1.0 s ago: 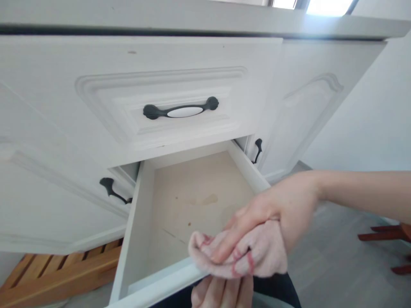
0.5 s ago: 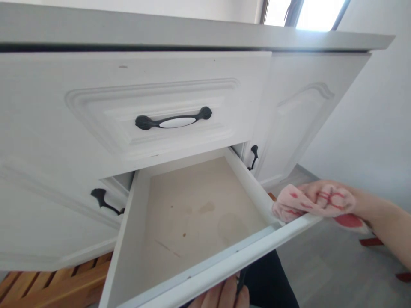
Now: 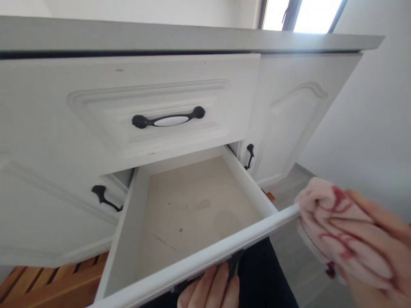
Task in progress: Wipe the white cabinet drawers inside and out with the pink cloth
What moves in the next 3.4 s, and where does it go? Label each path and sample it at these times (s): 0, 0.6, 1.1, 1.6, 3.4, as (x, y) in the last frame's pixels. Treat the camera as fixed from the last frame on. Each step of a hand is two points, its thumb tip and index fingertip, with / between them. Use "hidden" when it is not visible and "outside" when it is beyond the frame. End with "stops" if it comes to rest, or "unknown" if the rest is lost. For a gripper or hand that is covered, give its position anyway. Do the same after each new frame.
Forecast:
pink cloth: (337, 231) (256, 248) (229, 186) (131, 180) (156, 173)
white drawer with black handle: (196, 231) (186, 243) (178, 209) (183, 187) (181, 180)
left hand: (226, 280)/(237, 277) (225, 276)/(231, 270) (204, 228)/(205, 210) (205, 198)/(198, 184) (198, 201)/(198, 189)
right hand: (312, 232)/(315, 220) (246, 258)/(243, 251) (220, 193)/(223, 190) (123, 202)/(120, 199) (153, 179)/(142, 176)

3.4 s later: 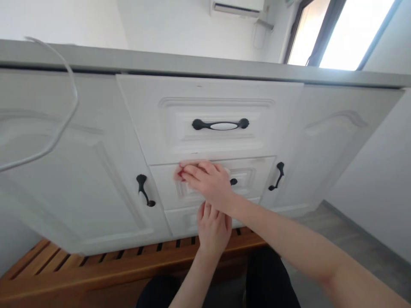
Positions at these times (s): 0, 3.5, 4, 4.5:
pink cloth: (191, 172) (243, 181) (201, 183) (189, 196)
right hand: (188, 178)/(180, 172) (247, 185)/(238, 175) (187, 187)/(187, 186) (172, 204)/(172, 201)

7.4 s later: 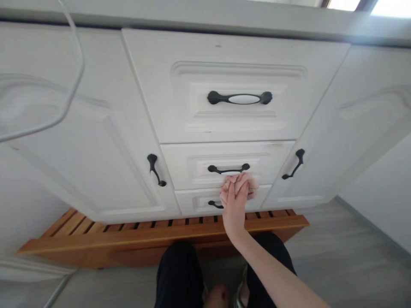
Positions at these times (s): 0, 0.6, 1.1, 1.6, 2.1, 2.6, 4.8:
pink cloth: (239, 187) (190, 188) (247, 187) (279, 207) (264, 251) (269, 263) (195, 208)
white drawer with black handle: (220, 202) (220, 202) (220, 202) (220, 202) (225, 202) (227, 205) (223, 247)
left hand: (227, 303)/(230, 298) (223, 298)/(228, 295) (222, 300)/(226, 298) (221, 303)/(227, 291) (227, 220)/(231, 204) (227, 219)/(231, 214) (242, 305)/(249, 288)
right hand: (228, 196)/(232, 179) (185, 203)/(175, 194) (242, 195)/(235, 190) (284, 213)/(274, 199) (266, 248)/(261, 229) (266, 255)/(266, 238) (189, 204)/(182, 194)

